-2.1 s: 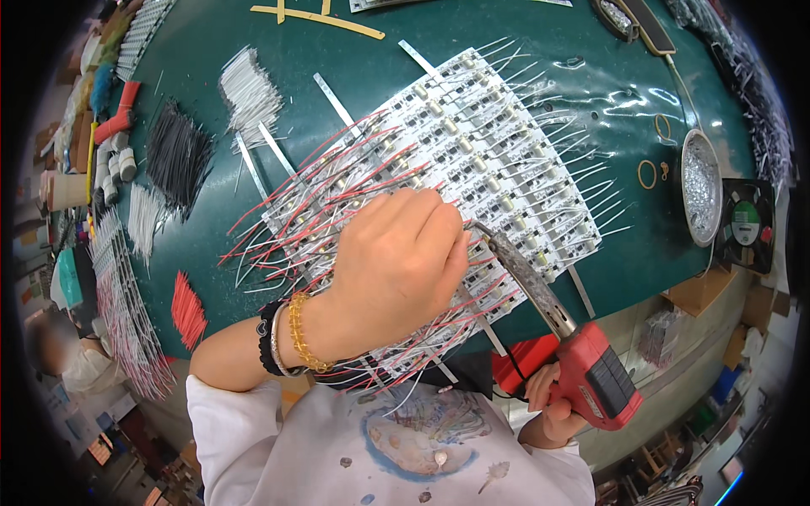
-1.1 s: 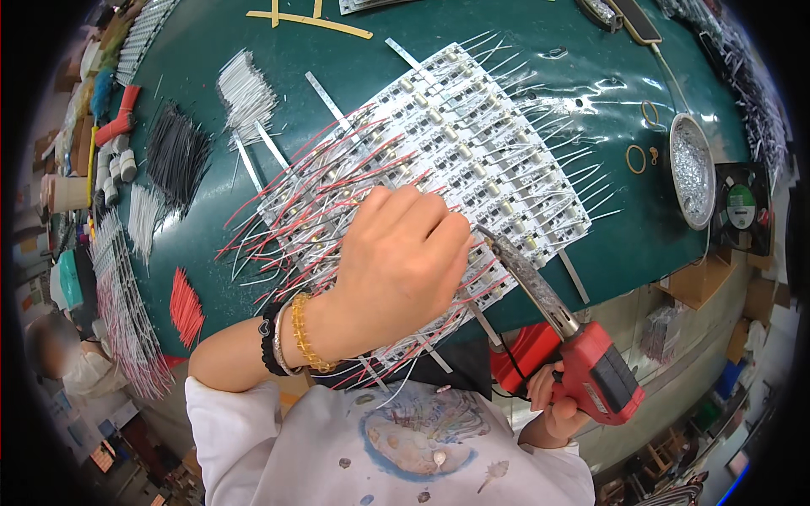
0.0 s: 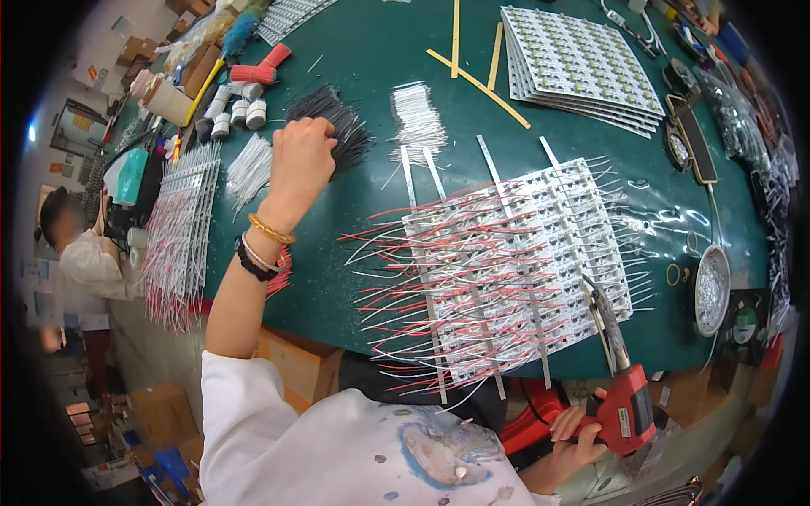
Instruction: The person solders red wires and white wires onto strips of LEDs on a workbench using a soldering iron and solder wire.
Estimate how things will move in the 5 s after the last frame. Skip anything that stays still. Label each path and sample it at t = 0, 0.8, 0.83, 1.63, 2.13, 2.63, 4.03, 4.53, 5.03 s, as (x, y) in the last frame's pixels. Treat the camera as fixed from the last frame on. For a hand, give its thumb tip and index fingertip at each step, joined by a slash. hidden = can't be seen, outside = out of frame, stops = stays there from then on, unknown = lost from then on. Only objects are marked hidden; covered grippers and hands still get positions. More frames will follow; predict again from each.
red soldering gun: (625, 390) (619, 408) (618, 408) (596, 428) (607, 433) (603, 444) (603, 436) (608, 436) (612, 447)
few short black wires: (332, 132) (418, 175) (444, 202) (551, 316) (550, 322) (560, 329) (565, 324) (564, 324) (529, 325)
left hand: (327, 138)/(327, 131) (412, 177)/(402, 177) (437, 204)/(427, 201) (532, 320)/(536, 317) (530, 319)/(533, 317) (549, 331)/(542, 333) (552, 326)/(542, 331) (549, 326)/(540, 328) (508, 328)/(508, 324)
right hand: (599, 427)/(604, 386) (586, 444)/(597, 399) (586, 447)/(597, 400) (573, 462)/(558, 450) (572, 482)/(583, 423) (569, 491)/(581, 431) (577, 477)/(581, 422) (579, 477)/(587, 423) (582, 488)/(587, 430)

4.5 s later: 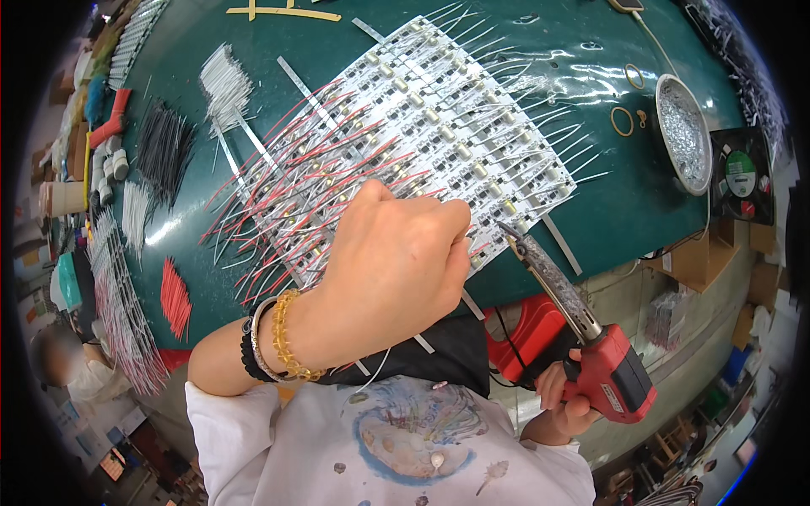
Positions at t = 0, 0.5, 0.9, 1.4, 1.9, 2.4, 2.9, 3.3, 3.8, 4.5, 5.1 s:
red soldering gun: (604, 354) (612, 367) (591, 372) (598, 371) (591, 366) (599, 365) (659, 288) (668, 237) (649, 248) (555, 163) (537, 162)
small bunch of white wires: hidden hidden hidden hidden hidden hidden hidden (144, 193) (121, 168) (347, 98) (335, 115)
few short black wires: (476, 234) (400, 262) (485, 260) (488, 257) (491, 255) (491, 245) hidden hidden hidden hidden hidden
left hand: (457, 243)/(440, 252) (370, 277)/(359, 274) (466, 263)/(460, 266) (469, 262)/(460, 266) (470, 259)/(464, 260) (471, 254)/(464, 250) (159, 196)/(153, 192) (148, 195)/(144, 199) (126, 181)/(125, 180) (347, 102)/(332, 112) (347, 106)/(329, 120)
right hand: (579, 418)/(572, 341) (586, 430)/(576, 349) (573, 437)/(567, 373) (568, 424)/(565, 381) (566, 426)/(569, 355) (567, 428)/(570, 350) (606, 352)/(645, 292) (589, 323)/(643, 270) (602, 320)/(638, 245) (551, 275)/(546, 191) (543, 258)/(535, 212)

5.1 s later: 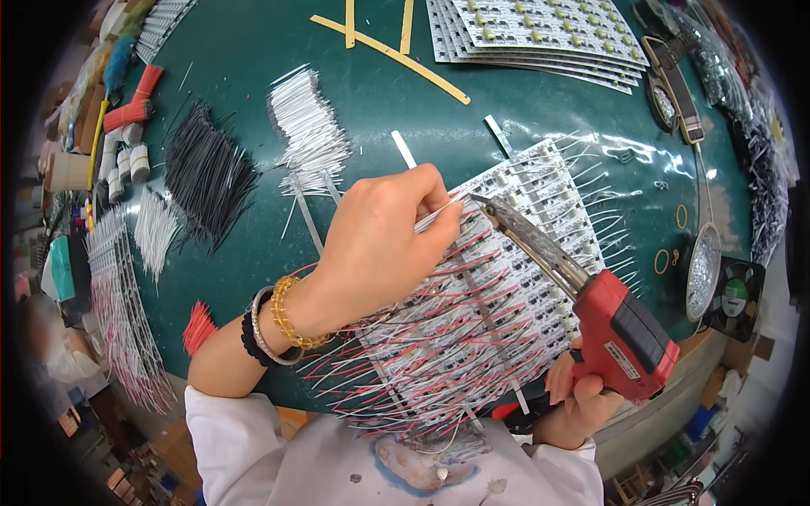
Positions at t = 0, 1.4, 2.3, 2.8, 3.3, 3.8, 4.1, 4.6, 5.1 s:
red soldering gun: (601, 304) (596, 331) (608, 349) (596, 344) (606, 348) (601, 363) (593, 360) (599, 365) (613, 370)
small bunch of white wires: (440, 211) (453, 223) (479, 238) (473, 242) (478, 247) (482, 262) (481, 263) (478, 265) (438, 264)
left hand: (455, 207)/(432, 215) (463, 225)/(440, 226) (474, 242)/(458, 243) (470, 251)/(456, 251) (474, 253)/(460, 250) (482, 275)/(469, 273) (479, 274)/(468, 271) (474, 272)/(465, 270) (434, 264)/(419, 264)
right hand: (594, 391)/(582, 331) (555, 404)/(575, 347) (589, 426)/(586, 351) (569, 417)/(577, 369) (593, 424)/(583, 360) (584, 434)/(578, 365) (575, 430)/(579, 369) (578, 435)/(577, 366) (586, 437)/(583, 363)

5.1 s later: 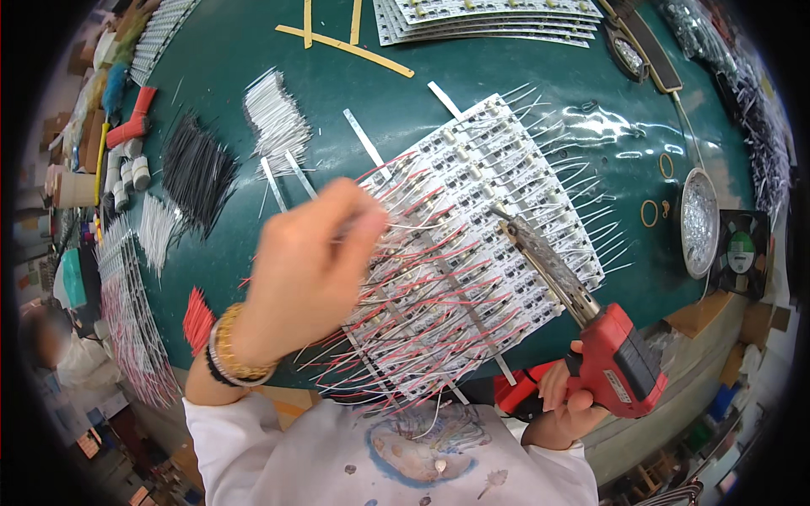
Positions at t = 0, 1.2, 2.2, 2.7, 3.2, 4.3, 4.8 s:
red soldering gun: (605, 333) (610, 330) (588, 316) (606, 326) (612, 343) (593, 305) (587, 301)
small bunch of white wires: (390, 224) (424, 216) (430, 212) (425, 211) (441, 230) (419, 201) (424, 201)
left hand: (385, 224)/(372, 226) (424, 217)/(417, 206) (429, 223)/(416, 219) (430, 221)/(415, 217) (439, 236)/(434, 227) (429, 205)/(408, 209) (429, 204)/(410, 208)
right hand: (580, 409)/(574, 329) (587, 402)/(580, 329) (578, 399)/(564, 335) (585, 407)/(574, 335) (595, 417)/(574, 349) (577, 398)/(567, 327) (566, 393)/(563, 328)

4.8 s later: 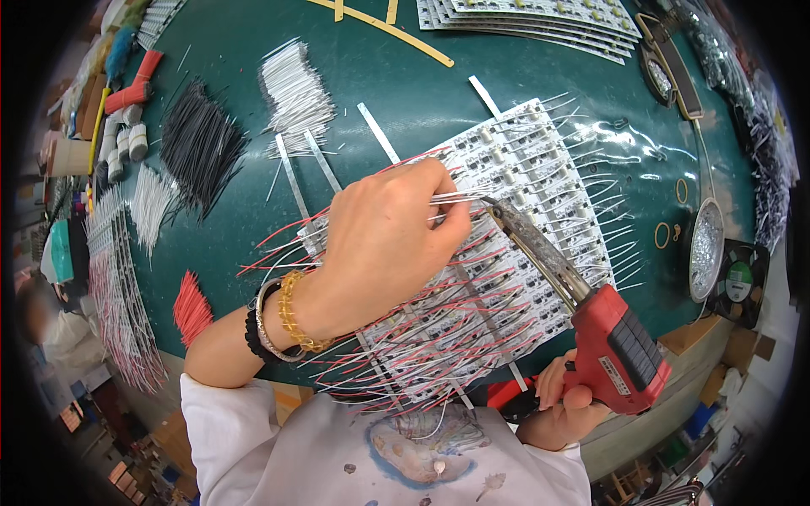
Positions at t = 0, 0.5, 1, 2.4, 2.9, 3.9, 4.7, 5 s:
red soldering gun: (600, 316) (609, 326) (619, 359) (608, 365) (614, 386) (588, 381) (595, 370) (672, 414)
small bunch of white wires: (452, 199) (448, 199) (482, 235) (481, 245) (487, 274) (491, 271) (486, 267) (459, 269)
left hand: (456, 202)/(436, 204) (457, 204)/(435, 204) (471, 241)/(463, 239) (467, 246)/(451, 252) (481, 281)/(471, 281) (475, 275)/(468, 280) (482, 269)/(470, 275) (448, 272)/(444, 271)
right hand: (574, 405)/(572, 340) (586, 411)/(583, 333) (590, 432)/(586, 356) (578, 434)/(574, 362) (587, 445)/(581, 372) (548, 431)/(540, 421) (571, 415)/(564, 370) (634, 416)/(658, 378)

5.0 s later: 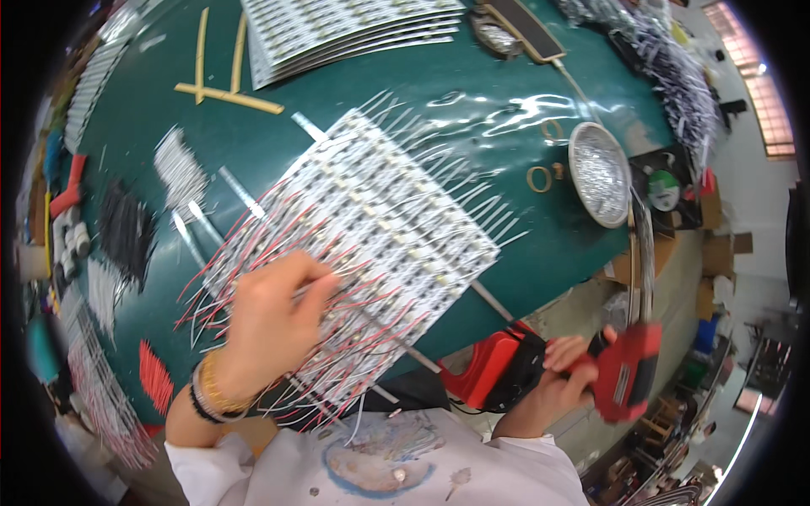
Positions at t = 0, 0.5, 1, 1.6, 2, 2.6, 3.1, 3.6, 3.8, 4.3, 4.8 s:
red soldering gun: (634, 347) (592, 341) (532, 355) (537, 361) (545, 359) (539, 366) (536, 368) (553, 366) (555, 367) (550, 374) (533, 374)
small bunch of white wires: (334, 276) (369, 282) (380, 278) (382, 280) (304, 274) (397, 290) (397, 291) (334, 320) (369, 323) (416, 306) (414, 303)
left hand: (326, 281)/(321, 281) (357, 289)/(352, 285) (370, 286)/(358, 290) (372, 285)/(357, 291) (307, 286)/(299, 291) (386, 300)/(372, 301) (386, 299)/(373, 306) (309, 337)/(312, 308) (345, 334)/(349, 314) (402, 304)/(393, 307) (401, 306)/(391, 319)
right hand: (587, 363)/(603, 318) (570, 400)/(560, 332) (521, 424)/(490, 394) (526, 436)/(496, 373) (533, 429)/(508, 364) (545, 418)/(521, 362) (522, 433)/(501, 378) (537, 423)/(517, 361) (540, 422)/(521, 362) (539, 431)/(519, 372) (505, 419)/(508, 417)

